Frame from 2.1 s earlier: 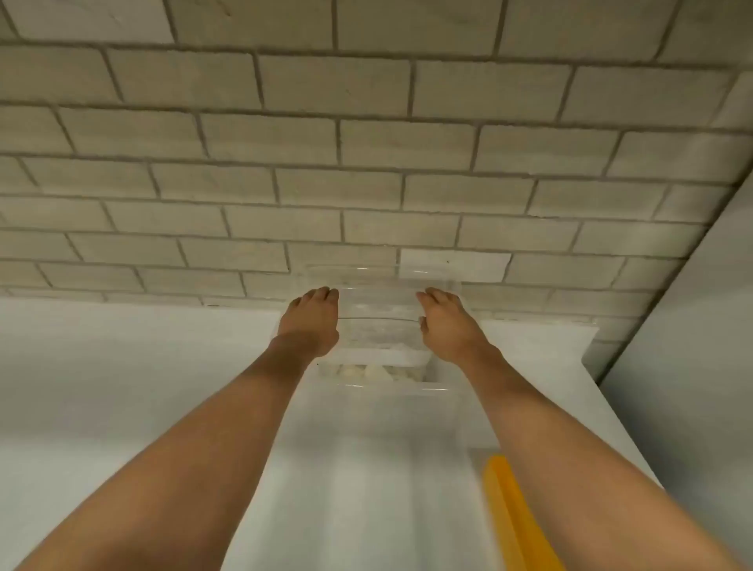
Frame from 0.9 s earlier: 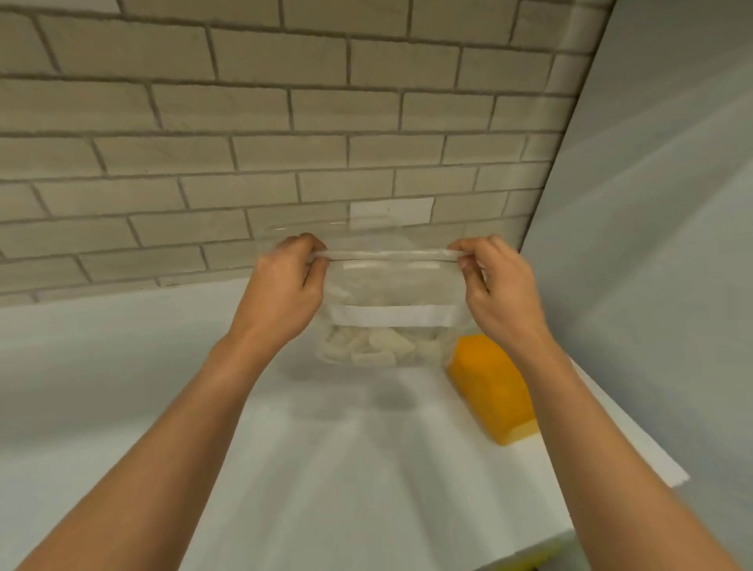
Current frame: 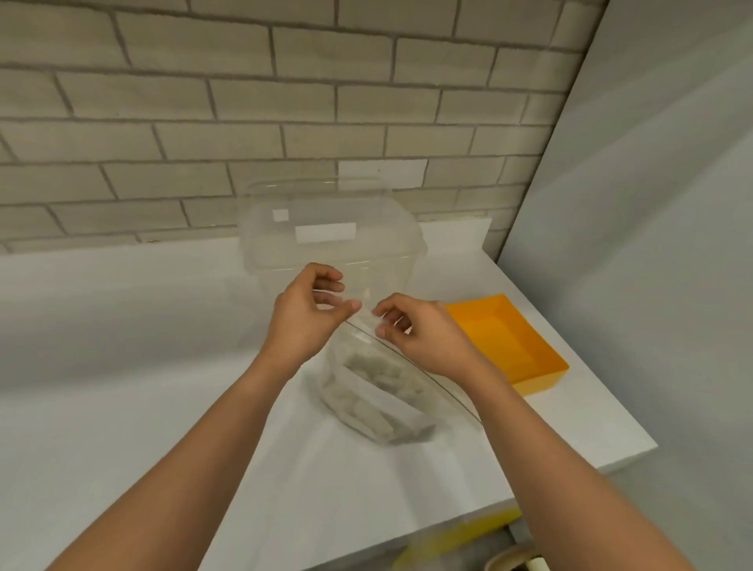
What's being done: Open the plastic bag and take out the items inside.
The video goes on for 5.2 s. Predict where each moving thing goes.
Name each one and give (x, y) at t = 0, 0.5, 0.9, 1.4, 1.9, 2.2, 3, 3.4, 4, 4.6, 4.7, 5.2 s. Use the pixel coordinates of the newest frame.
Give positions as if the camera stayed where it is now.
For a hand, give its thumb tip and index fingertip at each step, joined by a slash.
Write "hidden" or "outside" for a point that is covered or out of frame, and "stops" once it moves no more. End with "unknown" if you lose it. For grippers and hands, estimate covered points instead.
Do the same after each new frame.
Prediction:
clear zip bag of tea bags: (382, 386) (388, 383) (392, 389) (398, 385) (390, 383) (383, 387) (391, 393) (396, 398) (392, 389) (390, 383) (396, 381) (394, 369)
left hand: (359, 299)/(342, 280) (353, 318)/(358, 315) (370, 312)/(374, 311) (385, 300)/(390, 305) (369, 308)/(376, 311) (367, 317)/(366, 320) (375, 343)/(376, 349) (403, 361)/(398, 370) (379, 369)/(376, 371) (414, 380)/(409, 379) (409, 382)/(404, 377) (446, 385)/(417, 365)
right hand: (378, 328)/(375, 313) (387, 318)/(382, 315) (372, 311)/(377, 304) (396, 307)/(390, 321) (388, 304)/(387, 315) (385, 308)/(388, 315) (416, 343)/(411, 348) (413, 345)/(414, 351) (424, 359)/(422, 366) (417, 391)/(421, 393) (432, 374)/(431, 382) (443, 376)/(442, 374)

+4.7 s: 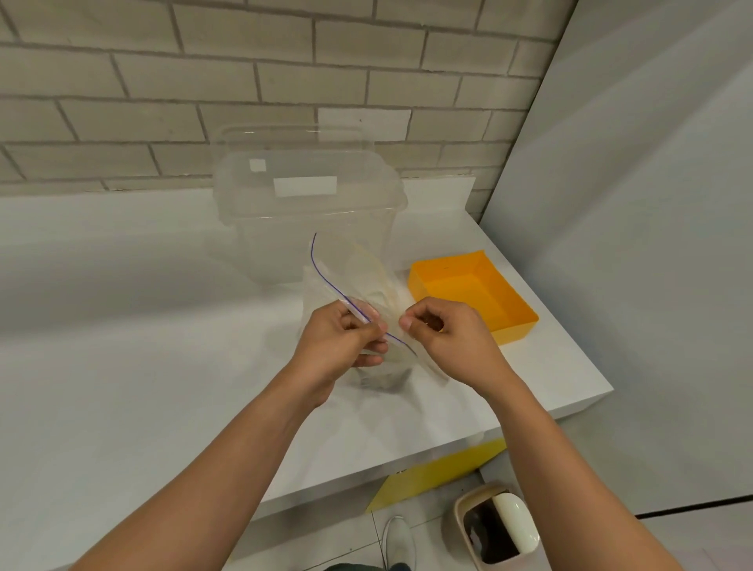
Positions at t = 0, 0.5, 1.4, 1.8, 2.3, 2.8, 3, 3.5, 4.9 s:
clear zip bag of tea bags: (371, 324) (369, 313) (374, 326) (369, 310) (359, 314) (354, 327) (355, 329) (353, 343) (349, 359)
left hand: (383, 325)/(378, 320) (418, 327)/(391, 310) (359, 258)/(338, 254) (332, 271)/(330, 221) (332, 282)/(330, 295) (349, 303)/(306, 313) (339, 311)/(326, 313) (311, 315)/(331, 320) (332, 375)/(306, 346)
right hand: (406, 318)/(404, 325) (415, 319)/(415, 317) (431, 296)/(416, 298) (440, 248)/(423, 239) (422, 286)/(400, 265) (383, 303)/(386, 315) (386, 289)/(391, 315) (362, 304)/(389, 322) (390, 318)/(387, 310)

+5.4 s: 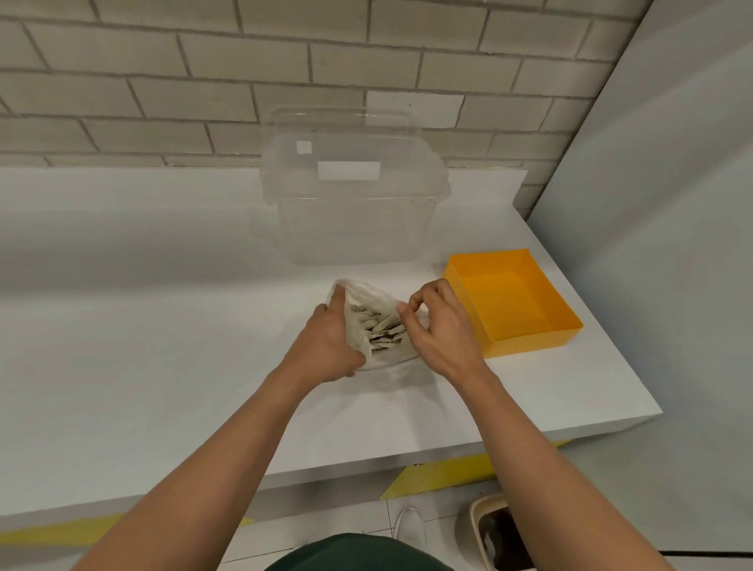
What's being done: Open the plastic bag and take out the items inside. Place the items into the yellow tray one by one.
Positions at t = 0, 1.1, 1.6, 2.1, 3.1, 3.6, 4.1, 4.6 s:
clear zip bag of tea bags: (380, 330) (378, 336) (389, 340) (394, 334) (383, 342) (387, 341) (394, 350) (394, 350)
bunch of white tea bags: hidden hidden hidden hidden hidden (379, 341) (394, 310) (391, 292)
left hand: (360, 355)/(347, 280) (332, 347)/(354, 295) (354, 356)/(364, 296) (346, 356)/(357, 300) (368, 345)/(369, 297) (364, 344)/(382, 303) (399, 324)/(390, 261) (407, 301)/(421, 286)
right hand: (402, 304)/(411, 310) (416, 330)/(410, 330) (423, 360)/(416, 296) (424, 352)/(419, 288) (386, 378)/(387, 357) (386, 353)/(388, 354) (412, 306)/(408, 307) (407, 284)/(399, 281)

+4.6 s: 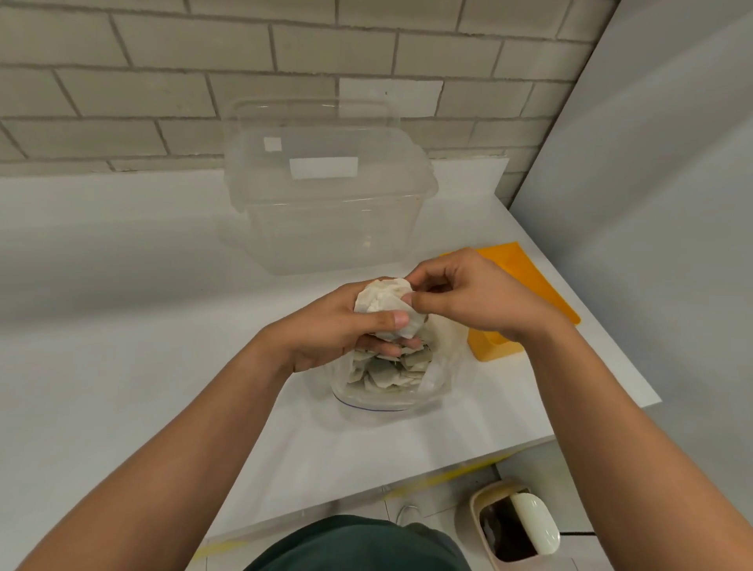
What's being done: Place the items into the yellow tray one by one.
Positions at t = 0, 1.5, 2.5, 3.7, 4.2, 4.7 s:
bunch of white tea bags: (388, 308) (421, 256) (412, 247) (405, 253) (412, 251) (421, 243)
white tea bag: hidden (462, 252) (458, 269) hidden hidden hidden
white tea bag: hidden hidden hidden (431, 260) (444, 262) (456, 244)
left hand: (409, 319)/(421, 299) (445, 260)/(445, 246) (420, 248)/(425, 241) (430, 267)/(425, 253) (434, 266)/(436, 252) (444, 258)/(443, 242)
right hand: (407, 299)/(397, 296) (464, 246)/(464, 236) (455, 275)/(456, 271) (464, 235)/(460, 223) (458, 268)/(455, 265) (463, 242)/(460, 228)

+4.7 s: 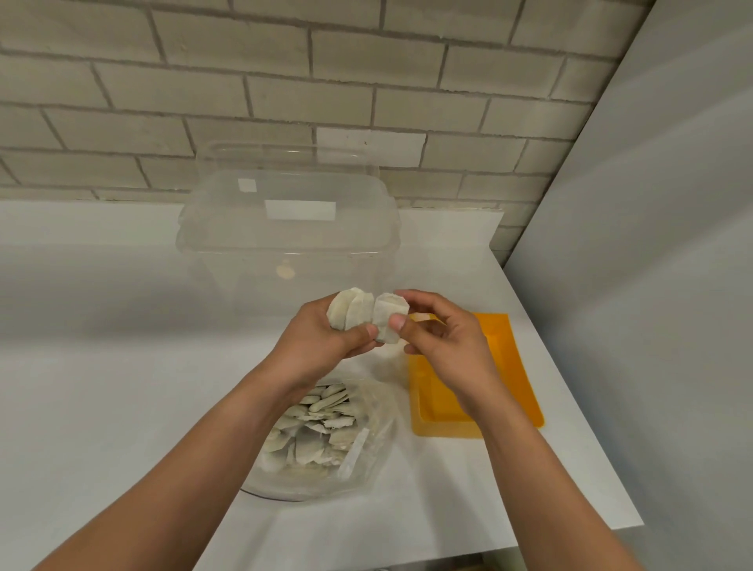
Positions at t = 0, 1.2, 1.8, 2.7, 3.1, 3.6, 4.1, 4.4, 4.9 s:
bunch of white tea bags: (352, 311) (344, 313) (340, 316) (345, 316) (354, 317) (343, 317) (337, 317) (340, 318) (343, 320)
white tea bag: (391, 316) (429, 333) (421, 331) hidden hidden (423, 322) stops
white tea bag: hidden hidden hidden (378, 314) (416, 299) (426, 338) (424, 333) (424, 333) (422, 339)
left hand: (374, 330)/(378, 311) (353, 322)/(362, 312) (346, 336)/(356, 321) (376, 335)/(383, 313) (356, 324)/(373, 320) (352, 323)/(362, 317) (346, 328)/(355, 318) (344, 334)/(357, 321) (352, 332)/(361, 325)
right hand: (396, 315)/(396, 299) (430, 341)/(431, 337) (415, 345)/(418, 345) (383, 324)/(382, 306) (420, 309)/(419, 305) (429, 345)/(429, 344) (419, 349)/(423, 338) (420, 346)/(420, 342) (418, 357)/(422, 347)

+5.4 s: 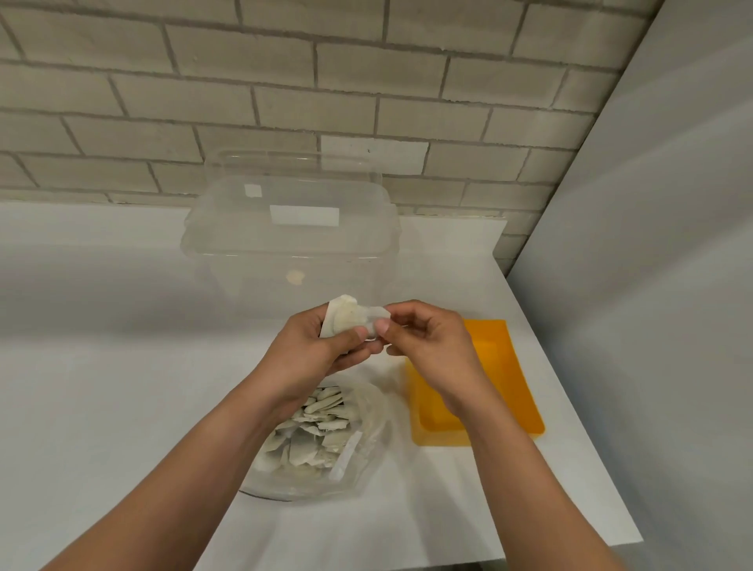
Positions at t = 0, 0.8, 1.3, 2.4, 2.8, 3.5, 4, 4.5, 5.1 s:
bunch of white tea bags: (344, 319) (360, 330) (362, 327) (329, 324) (337, 319) (346, 321) (357, 324) (355, 324) (386, 333)
white tea bag: (372, 321) (379, 312) (393, 305) (421, 347) stops
white tea bag: hidden hidden hidden (350, 320) (360, 313) (396, 306) (430, 352) (422, 356) (427, 359)
left hand: (368, 330)/(376, 317) (385, 342)/(393, 331) (381, 344)/(397, 329) (337, 334)/(353, 321) (352, 330)/(362, 315) (356, 341)/(363, 322) (368, 344)/(369, 322) (366, 343)/(365, 322) (389, 354)/(385, 333)
right hand: (381, 322)/(377, 314) (379, 298)/(369, 287) (414, 298)/(414, 295) (413, 358)/(415, 358) (401, 310)/(397, 309) (400, 315)/(395, 317) (433, 359)/(440, 370) (419, 368)/(424, 360) (438, 333)/(439, 325)

